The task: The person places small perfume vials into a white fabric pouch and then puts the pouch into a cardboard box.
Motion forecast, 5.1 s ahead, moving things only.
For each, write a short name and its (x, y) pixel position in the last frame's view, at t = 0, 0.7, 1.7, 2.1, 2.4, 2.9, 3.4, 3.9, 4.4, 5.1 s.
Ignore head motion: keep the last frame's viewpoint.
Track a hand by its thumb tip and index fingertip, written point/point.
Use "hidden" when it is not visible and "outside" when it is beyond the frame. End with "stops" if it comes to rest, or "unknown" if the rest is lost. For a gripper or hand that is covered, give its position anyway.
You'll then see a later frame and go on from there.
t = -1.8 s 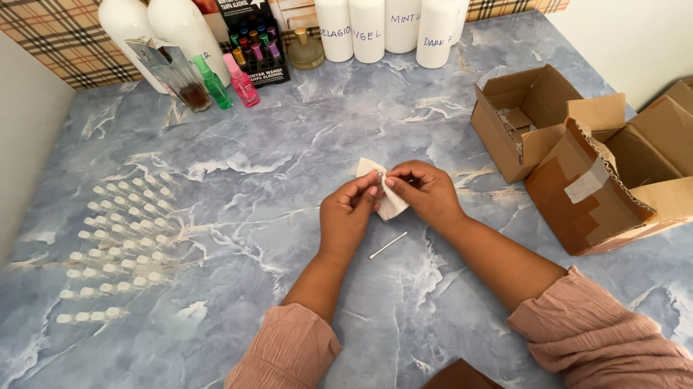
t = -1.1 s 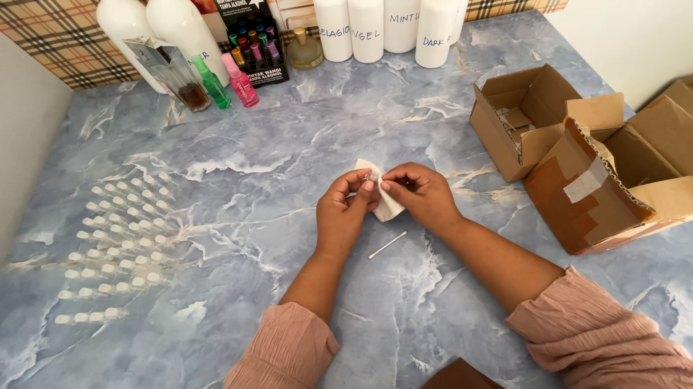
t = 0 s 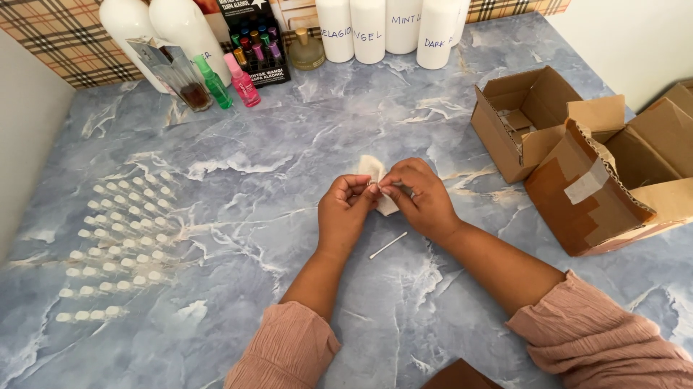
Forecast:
white cloth: (378, 184) (380, 185) (372, 186) (382, 201) stops

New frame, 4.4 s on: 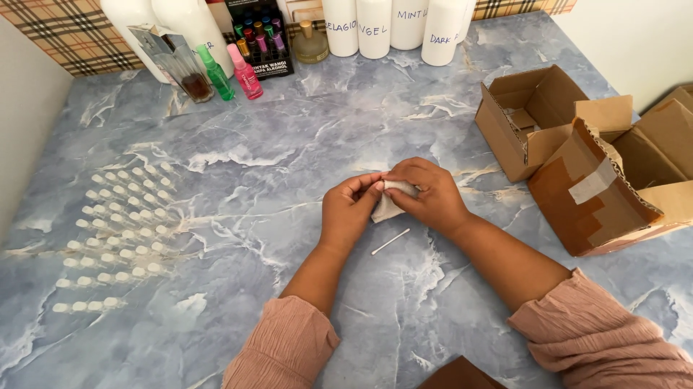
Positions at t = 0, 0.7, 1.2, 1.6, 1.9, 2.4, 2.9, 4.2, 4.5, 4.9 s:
white cloth: (389, 201) (389, 200) (391, 200) (391, 196) (391, 198) (372, 233) stops
cotton swab: (391, 242) (391, 242) (391, 242) (391, 242) (391, 242) (391, 242) (392, 242) (385, 186) (382, 188) (381, 191)
small clear glass vial: hidden hidden hidden (377, 178) (376, 177) (366, 172) (370, 181) (370, 192) stops
left hand: (383, 185)/(382, 173) (382, 183)/(383, 175) (381, 185)/(382, 176) (369, 176)/(374, 166) (381, 185)/(373, 166) (374, 179)/(366, 159) (375, 187)/(379, 164) (371, 204)/(371, 181) (368, 197)/(365, 175) (365, 197)/(367, 179)
right hand: (387, 189)/(385, 176) (386, 188)/(385, 173) (387, 191)/(385, 175) (392, 184)/(391, 170) (390, 186)/(389, 172) (367, 224)/(363, 215) (400, 251)/(397, 237) (392, 187)/(395, 185) (393, 188)/(390, 184) (391, 192)/(393, 192)

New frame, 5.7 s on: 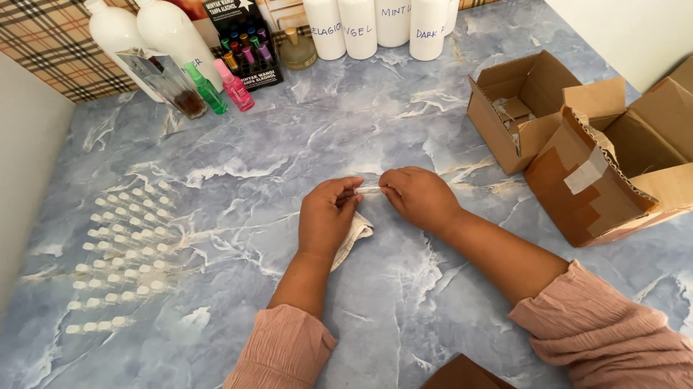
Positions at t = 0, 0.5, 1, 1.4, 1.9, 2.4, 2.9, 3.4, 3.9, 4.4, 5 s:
cotton swab: (370, 190) (373, 188) (371, 190) (370, 189) (370, 190) (372, 189) (369, 191) (369, 192) (374, 189) (376, 189) (382, 218)
small clear glass vial: (362, 191) (363, 191) (362, 191) (362, 191) (361, 192) (362, 190) (361, 193) (362, 192) (363, 190) (363, 191) (341, 186)
left hand: (359, 197)/(360, 181) (358, 196)/(360, 184) (358, 198)/(360, 185) (359, 198)/(359, 184) (358, 198)/(359, 185) (358, 196)/(358, 184) (358, 198)/(360, 185) (358, 197)/(360, 185) (356, 196)/(359, 183) (356, 196)/(358, 183) (351, 186)/(347, 175)
right hand: (385, 188)/(387, 188) (388, 185)/(388, 184) (385, 186)/(387, 187) (384, 186)/(385, 187) (383, 187)/(384, 188) (386, 184)/(387, 186) (384, 191)/(387, 192) (385, 191)/(385, 192) (388, 185)/(389, 184) (391, 184)/(392, 185) (386, 216)/(391, 217)

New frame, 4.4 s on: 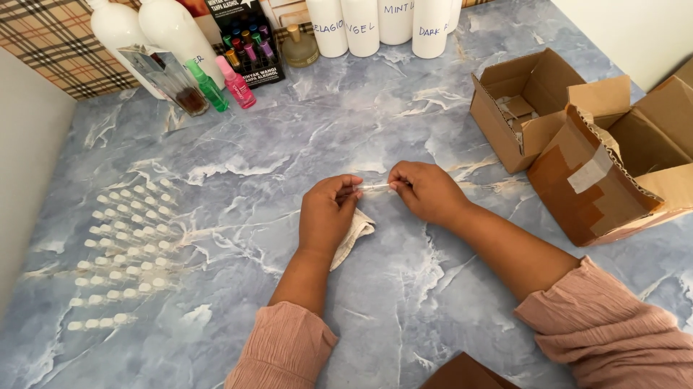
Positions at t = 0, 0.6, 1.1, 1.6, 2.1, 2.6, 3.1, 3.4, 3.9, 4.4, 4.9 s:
cotton swab: (378, 188) (383, 217) (405, 238) (405, 238) (405, 238) (405, 238) (405, 238) hidden hidden hidden hidden
small clear glass vial: (365, 189) (342, 184) (365, 177) (357, 178) (361, 179) (375, 189) stops
left hand: (358, 194)/(360, 182) (353, 185)/(349, 173) (366, 182)/(362, 168) (357, 184)/(354, 174) (358, 189)/(353, 175) (335, 173)/(331, 151) (483, 105)/(492, 105) (516, 92)/(516, 105) (501, 122)/(505, 126) (494, 117)/(504, 114) (515, 90)/(521, 81)
right hand: (393, 183)/(394, 184) (388, 215)/(393, 216) (379, 192)/(369, 169) (375, 197)/(365, 175) (376, 197)/(368, 175) (426, 138)/(418, 128) (531, 28)/(518, 30) (523, 64)/(531, 62) (517, 126)/(509, 120) (519, 127)/(506, 117) (522, 90)/(519, 82)

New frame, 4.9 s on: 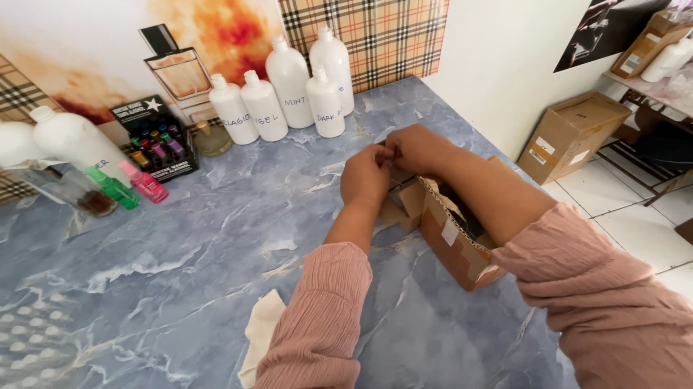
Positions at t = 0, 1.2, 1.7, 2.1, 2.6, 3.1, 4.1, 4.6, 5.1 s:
white cloth: (260, 330) (260, 330) (260, 330) (260, 330) (260, 330) (260, 330) (271, 356) (287, 312) (281, 324)
cotton swab: hidden (316, 307) (306, 298) (307, 298) (307, 299) (310, 302) (311, 376) stops
small white spray pump cap: hidden (274, 301) (274, 302) (277, 306) (277, 308) (280, 308) (260, 299) (258, 295) hidden
left hand: (386, 165)/(390, 158) (267, 308)/(270, 286) (272, 306)/(275, 285) (279, 310)/(281, 300) (276, 307)/(276, 301) (281, 310)/(280, 301) (260, 302)/(260, 291) (256, 305)/(255, 288) (288, 318)/(273, 288)
right hand: (395, 163)/(393, 157) (320, 309)/(324, 308) (300, 306)/(295, 303) (303, 299)/(296, 300) (299, 303)/(294, 301) (298, 306)/(296, 307) (288, 352)/(288, 334) (307, 307)/(310, 301) (294, 315)/(291, 304)

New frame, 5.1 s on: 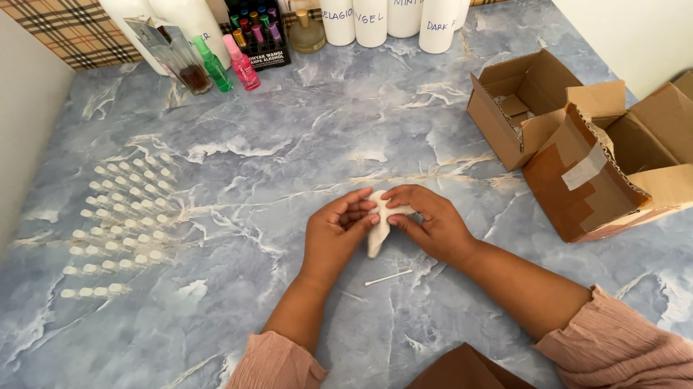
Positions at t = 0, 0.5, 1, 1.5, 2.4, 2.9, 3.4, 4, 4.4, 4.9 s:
white cloth: (379, 220) (383, 207) (387, 223) (390, 221) (396, 206) (365, 234) stops
small white spray pump cap: hidden hidden hidden hidden hidden (336, 180) (347, 152) (361, 146) (359, 156) (359, 158)
left hand: (380, 218)/(368, 188) (368, 207)/(360, 188) (384, 223)/(373, 201) (380, 227)/(373, 199) (379, 221)/(372, 198) (337, 184)/(335, 173) (349, 153)/(346, 147) (361, 175)/(357, 149) (360, 174)/(357, 156) (360, 175)/(357, 159)
right hand: (388, 216)/(387, 205) (399, 204)/(403, 195) (388, 231)/(391, 200) (393, 224)/(396, 197) (398, 205)/(405, 186) (368, 244)/(368, 219) (351, 156)/(351, 147) (366, 141)/(360, 135) (363, 154)/(356, 150) (363, 160)/(361, 162)

